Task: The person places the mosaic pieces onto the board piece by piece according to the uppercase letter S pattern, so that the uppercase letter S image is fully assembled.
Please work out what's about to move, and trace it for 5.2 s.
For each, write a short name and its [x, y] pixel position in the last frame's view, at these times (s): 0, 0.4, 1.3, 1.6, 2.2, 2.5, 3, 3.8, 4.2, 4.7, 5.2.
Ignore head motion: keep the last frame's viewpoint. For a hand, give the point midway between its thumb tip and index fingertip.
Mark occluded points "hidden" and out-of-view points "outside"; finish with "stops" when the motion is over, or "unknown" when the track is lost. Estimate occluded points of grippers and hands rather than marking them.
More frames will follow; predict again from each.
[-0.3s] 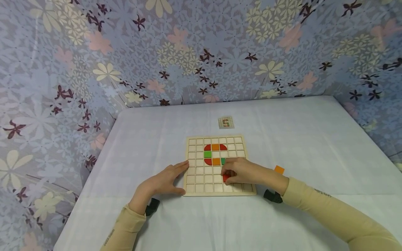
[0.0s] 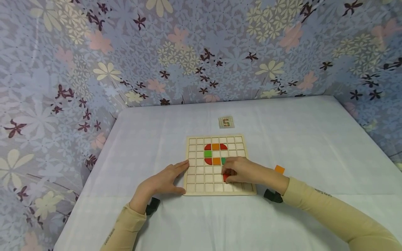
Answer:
orange square mosaic piece: [280, 169] [280, 169] [280, 169] [280, 169] [279, 170] [278, 163] [271, 146] [243, 146] [229, 156] [221, 163] [215, 170]
right hand: [229, 179] [234, 164] [276, 152] [283, 163] [282, 172] [282, 162] [274, 147] [246, 148] [232, 155] [225, 163] [218, 170]

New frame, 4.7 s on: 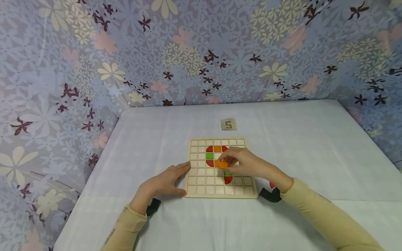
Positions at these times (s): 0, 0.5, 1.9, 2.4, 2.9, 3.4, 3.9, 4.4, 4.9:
orange square mosaic piece: [223, 165] [218, 172] [221, 181] stops
red quarter-circle mosaic piece: [272, 185] [272, 185] [272, 185] [272, 185] [276, 185] [276, 183] [275, 182] [278, 168] [247, 159]
left hand: [194, 178] [192, 176] [199, 186] [199, 185] [199, 186] [199, 186] [199, 186] [199, 186] [196, 182]
right hand: [227, 165] [220, 172] [254, 159] [281, 171] [281, 183] [279, 186] [279, 186] [282, 172] [252, 163]

